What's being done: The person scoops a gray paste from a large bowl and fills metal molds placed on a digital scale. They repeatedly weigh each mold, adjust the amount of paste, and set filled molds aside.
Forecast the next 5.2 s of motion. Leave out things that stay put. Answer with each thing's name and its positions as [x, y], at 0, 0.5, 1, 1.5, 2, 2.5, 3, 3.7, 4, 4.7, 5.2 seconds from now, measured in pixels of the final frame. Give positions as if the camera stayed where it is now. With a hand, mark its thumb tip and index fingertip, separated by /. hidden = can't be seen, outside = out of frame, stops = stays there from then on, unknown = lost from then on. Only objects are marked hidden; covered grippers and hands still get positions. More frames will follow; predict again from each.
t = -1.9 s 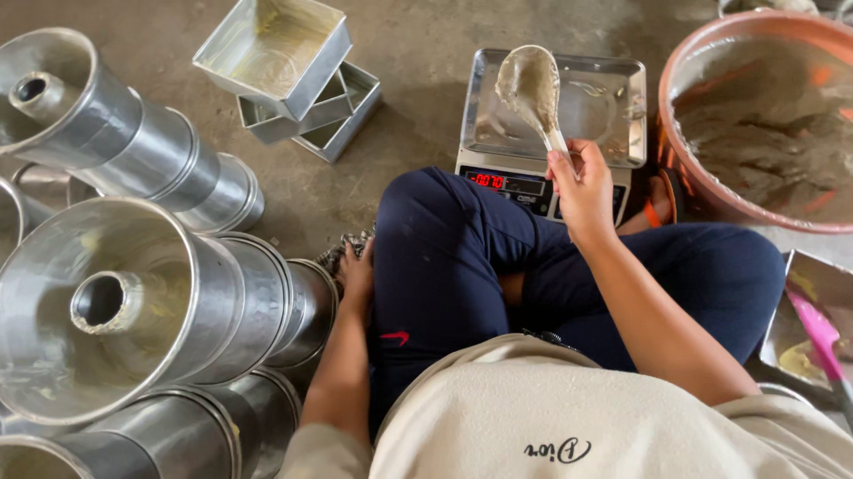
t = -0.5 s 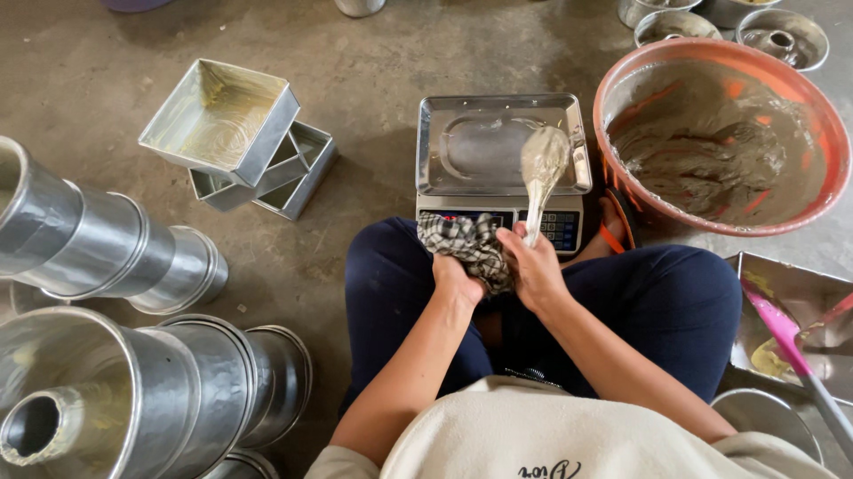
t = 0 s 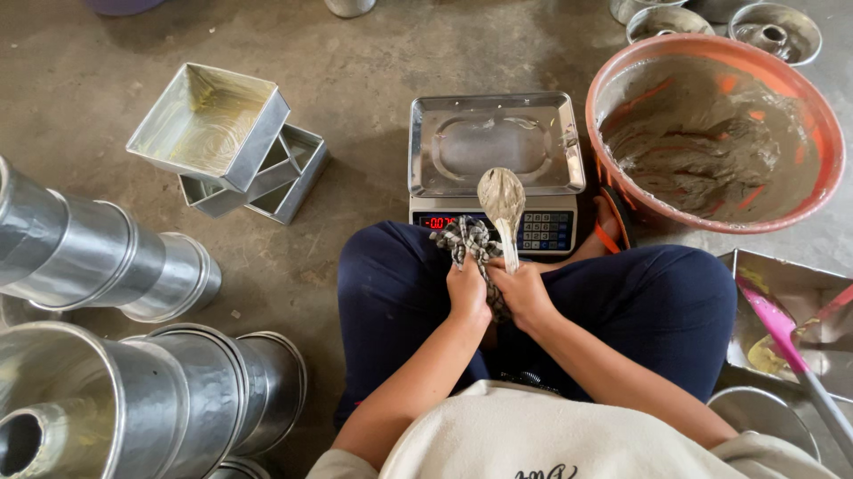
paste-covered spoon: [503, 209] [584, 167] [520, 162] [447, 152] [463, 158] [481, 160] [487, 160] [392, 77] [325, 74] [504, 57] [669, 107]
checkered cloth: [469, 247] [507, 269] [510, 301] stops
round metal tube mold: [29, 428] [29, 428] [29, 428] [29, 428] [29, 426] [78, 339] [172, 199] [190, 165] [190, 165] [340, 119] [520, 176]
stack of metal tube molds: [207, 397] [207, 397] [207, 397] [207, 397] [213, 386] [242, 332] [283, 245] [269, 219] stops
left hand: [469, 250]/[478, 244] [498, 252]/[485, 245] [335, 383]/[336, 367] [277, 437]/[285, 420] [283, 428]/[285, 422] [296, 379]/[296, 372] [319, 307]/[317, 299] [158, 301]/[138, 290] [51, 247]/[75, 204] [252, 183]/[242, 153] [465, 179]/[483, 173]
right hand: [487, 267]/[484, 272] [541, 222]/[543, 224] [500, 219]/[498, 221] [444, 208]/[440, 216] [459, 215]/[455, 221] [472, 216]/[469, 221] [479, 216]/[476, 221] [387, 135]/[378, 148] [321, 110]/[316, 127] [477, 109]/[471, 131] [669, 162]/[658, 164]

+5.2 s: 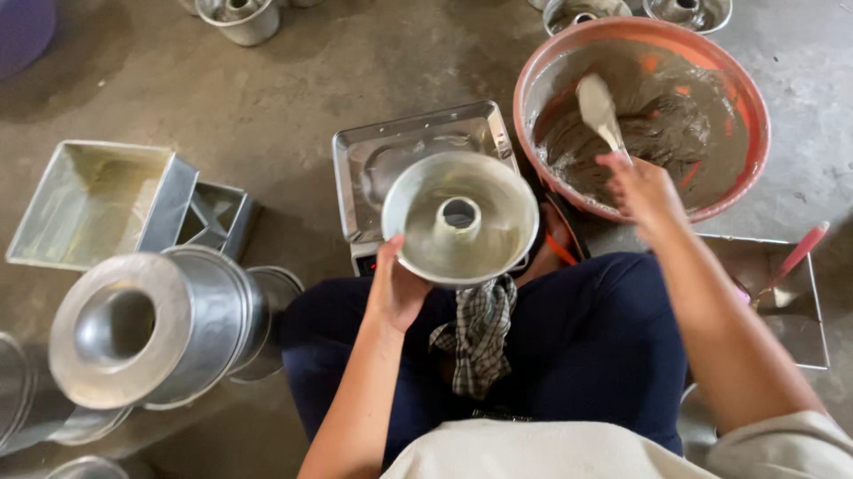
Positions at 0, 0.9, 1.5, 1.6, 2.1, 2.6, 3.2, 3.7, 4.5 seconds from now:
paste-covered spoon: [601, 113] [639, 107] [563, 119] [552, 151] [574, 185] [577, 198] [601, 175] [546, 168] [559, 190]
round metal tube mold: [458, 218] [386, 213] [387, 215] [386, 213] [391, 204] [389, 201] stops
left hand: [397, 239]/[419, 220] [331, 229]/[349, 216] [336, 231]/[351, 219] [335, 231]/[350, 218] [340, 225]/[356, 211] stops
right hand: [611, 171]/[601, 172] [653, 122]/[652, 118] [606, 127]/[587, 122] [596, 152]/[577, 148] [632, 191]/[616, 184] [636, 201]/[631, 202] [652, 188]/[640, 187] [570, 188]/[565, 186] [593, 201]/[591, 200]

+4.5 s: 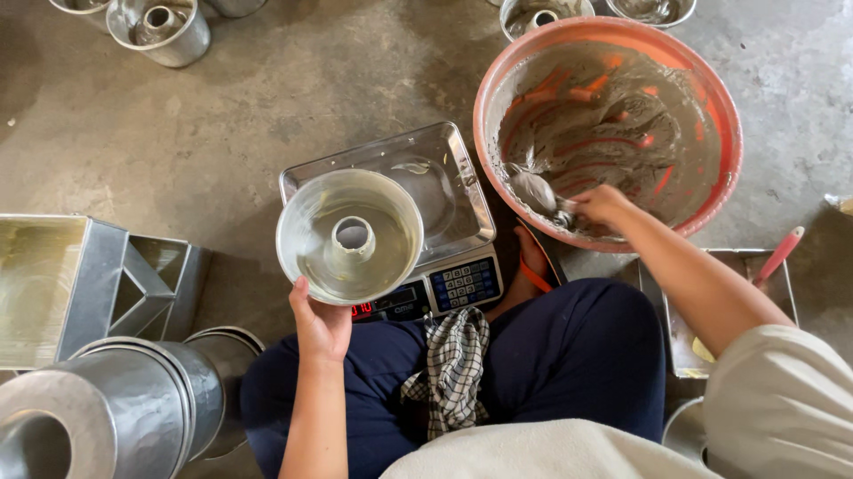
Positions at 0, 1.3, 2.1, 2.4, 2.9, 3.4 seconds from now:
paste-covered spoon: [538, 194] [481, 181] [586, 204] [524, 163] [468, 170] [478, 172]
round metal tube mold: [350, 236] [507, 214] [414, 207] [419, 210] [471, 213] [481, 210]
left hand: [301, 279]/[319, 255] [452, 247]/[433, 228] [364, 256]/[380, 247] [382, 260]/[390, 249] [428, 256]/[432, 249] [443, 261]/[433, 242]
right hand: [574, 205]/[572, 202] [560, 164]/[537, 160] [622, 208]/[618, 206] [554, 186]/[546, 188] [546, 165]/[531, 156] [555, 176]/[538, 169]

